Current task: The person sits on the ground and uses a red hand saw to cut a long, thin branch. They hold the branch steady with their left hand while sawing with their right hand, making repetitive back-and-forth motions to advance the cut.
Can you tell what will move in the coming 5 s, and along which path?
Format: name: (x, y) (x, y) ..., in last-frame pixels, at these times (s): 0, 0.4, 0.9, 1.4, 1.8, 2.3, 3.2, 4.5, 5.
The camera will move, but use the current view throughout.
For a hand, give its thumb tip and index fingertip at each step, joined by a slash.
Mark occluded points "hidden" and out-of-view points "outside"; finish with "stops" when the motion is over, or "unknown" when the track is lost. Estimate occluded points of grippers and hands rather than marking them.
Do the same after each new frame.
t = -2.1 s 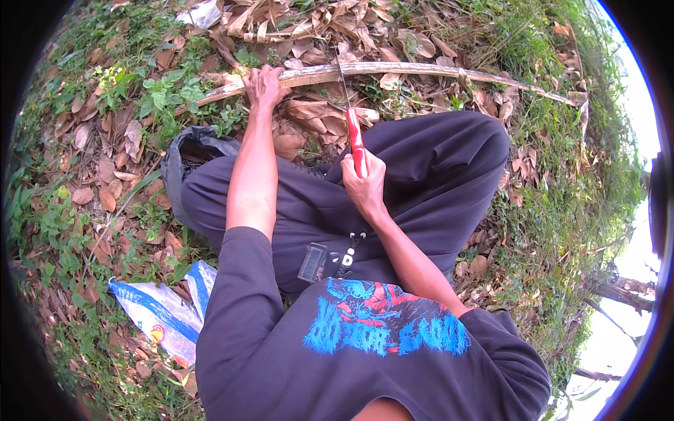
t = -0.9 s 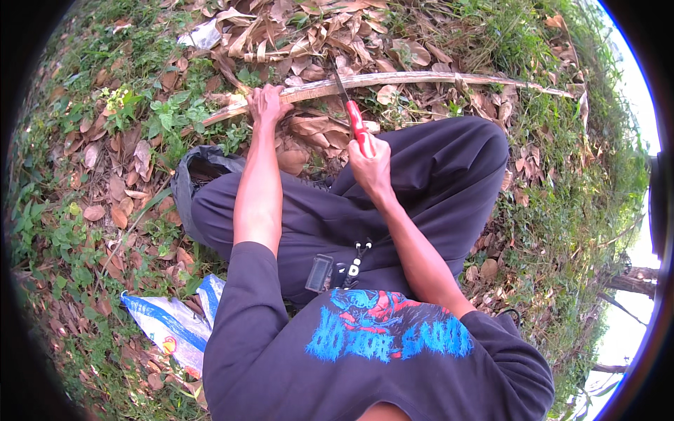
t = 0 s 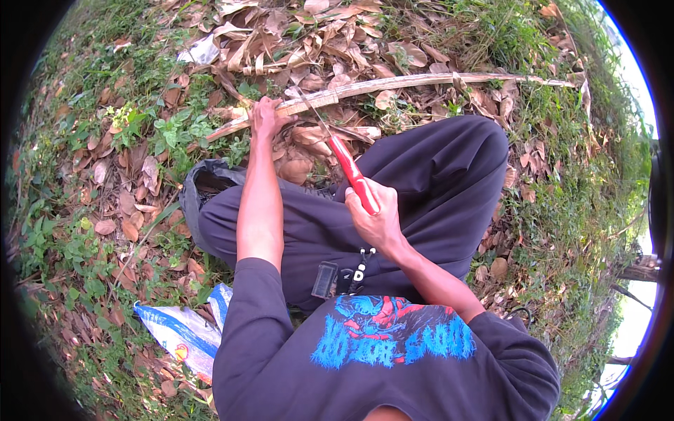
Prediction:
red-handled hand saw: (334, 144) (373, 142) (359, 142) (360, 145) (358, 151) (353, 119) (357, 129) (353, 119) (346, 106)
right hand: (350, 193)/(353, 197) (374, 186)/(378, 196) (363, 188)/(367, 196) (361, 189)/(365, 197) (360, 193)/(364, 200) (357, 153)/(363, 163) (358, 164)/(363, 175) (349, 156)/(355, 166) (348, 139)/(354, 148)

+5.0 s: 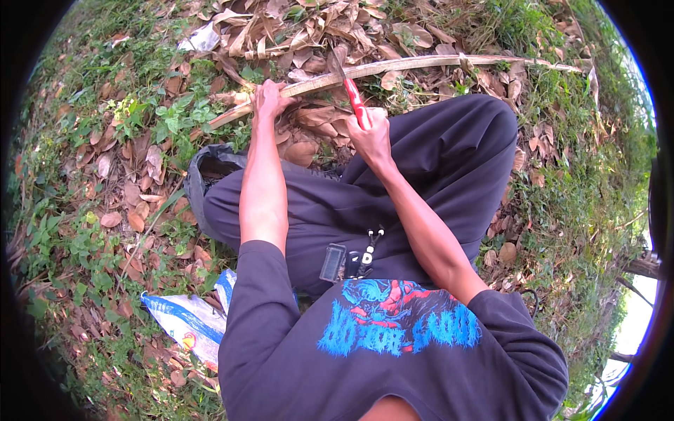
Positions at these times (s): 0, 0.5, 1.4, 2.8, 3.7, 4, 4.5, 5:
red-handled hand saw: (350, 86) (351, 88) (357, 111) (355, 99) (377, 124) (408, 114) (414, 103) (431, 104)
long thin pale branch: (377, 67) (379, 67) (375, 67) (374, 67) (376, 69) (375, 69) (375, 69) (367, 52)
left hand: (296, 99)/(284, 84) (298, 101)/(285, 86) (296, 99)/(282, 86) (298, 102)/(285, 87) (299, 105)/(284, 85) (299, 99)/(280, 85) (297, 99)/(279, 82) (290, 81)/(265, 61)
right hand: (354, 119)/(359, 128) (354, 119)/(359, 128) (360, 146)/(365, 153) (360, 131)/(365, 140) (380, 172)/(385, 183) (405, 161)/(406, 171) (413, 155)/(413, 168) (435, 156)/(435, 166)

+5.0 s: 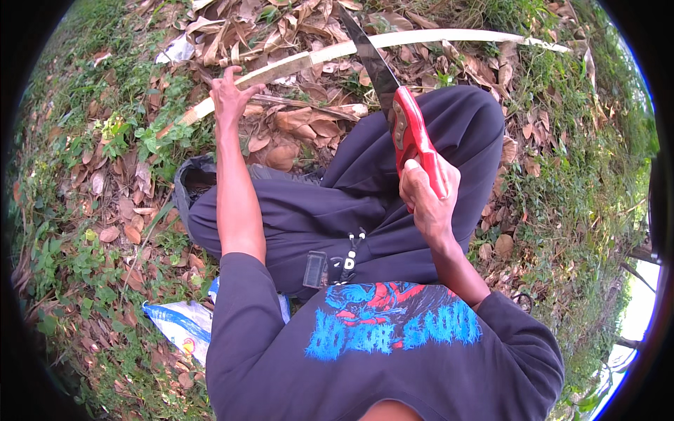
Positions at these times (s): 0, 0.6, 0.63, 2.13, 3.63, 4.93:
red-handled hand saw: (400, 105) (376, 106) (374, 108) (350, 105) (348, 113) (353, 117)
long thin pale branch: (342, 48) (357, 57) (357, 56) (350, 57) stops
left hand: (265, 88)/(239, 69) (267, 96)/(247, 81) (267, 95)/(248, 81) (268, 98)/(259, 88) stops
right hand: (407, 163)/(408, 172) (385, 164)/(389, 180) (384, 165)/(387, 180) (359, 154)/(361, 163) (360, 155)/(363, 167) (367, 161)/(367, 167)

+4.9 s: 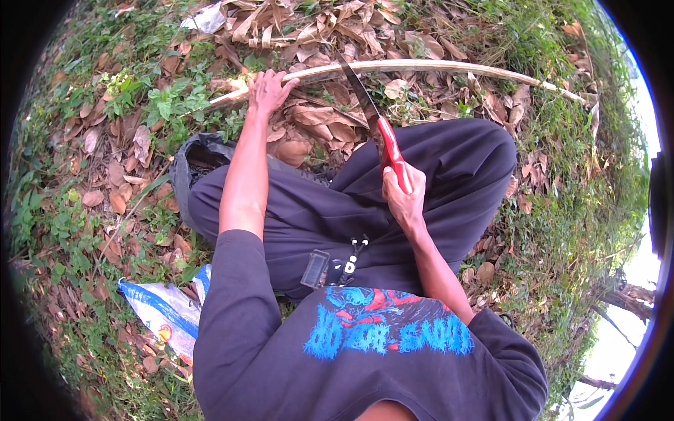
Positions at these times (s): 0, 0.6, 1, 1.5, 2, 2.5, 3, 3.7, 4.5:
red-handled hand saw: (380, 124) (378, 119) (379, 116) (372, 105) (376, 115) (372, 94) (371, 119) (371, 105) (381, 101)
right hand: (385, 169)/(383, 175) (384, 163)/(386, 173) (382, 161)/(382, 169) (376, 147)/(379, 157) (383, 158)/(384, 169) (376, 133)/(378, 144) (374, 161)/(377, 171) (373, 146)/(378, 157) (384, 136)/(386, 148)

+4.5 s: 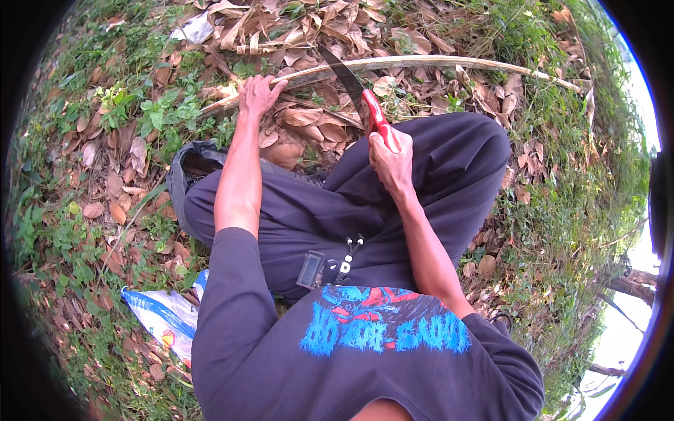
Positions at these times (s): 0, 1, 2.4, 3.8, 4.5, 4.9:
red-handled hand saw: (368, 100) (374, 112) (354, 114) (372, 116) (357, 111) (353, 99)
long thin pale branch: (372, 63) (361, 72) stops
left hand: (286, 84)/(272, 81) (250, 92)/(250, 85) (243, 82)/(236, 79) (242, 87)/(238, 89) stops
right hand: (373, 135)/(375, 147) (387, 156)/(388, 170) (354, 158)/(359, 168) (376, 161)/(377, 174) (362, 153)/(364, 166) (355, 142)/(360, 154)

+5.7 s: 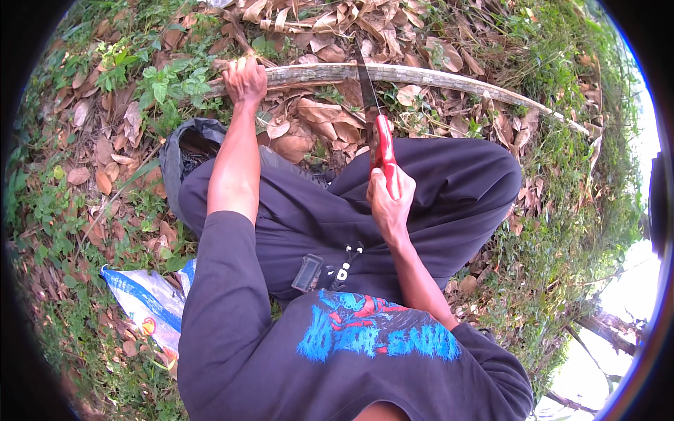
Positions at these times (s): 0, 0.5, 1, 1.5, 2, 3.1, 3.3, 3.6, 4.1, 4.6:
red-handled hand saw: (380, 123) (377, 122) (377, 110) (372, 109) (372, 99) (374, 124) (374, 112) (371, 129) (374, 133) (370, 126)
right hand: (373, 166)/(375, 180) (374, 163)/(373, 177) (373, 151)/(374, 164) (366, 148)/(367, 160) (367, 143)/(368, 156) (370, 166)/(371, 176) (372, 154)/(372, 165) (367, 171)/(367, 180) (365, 176)/(367, 185) (365, 168)/(366, 179)

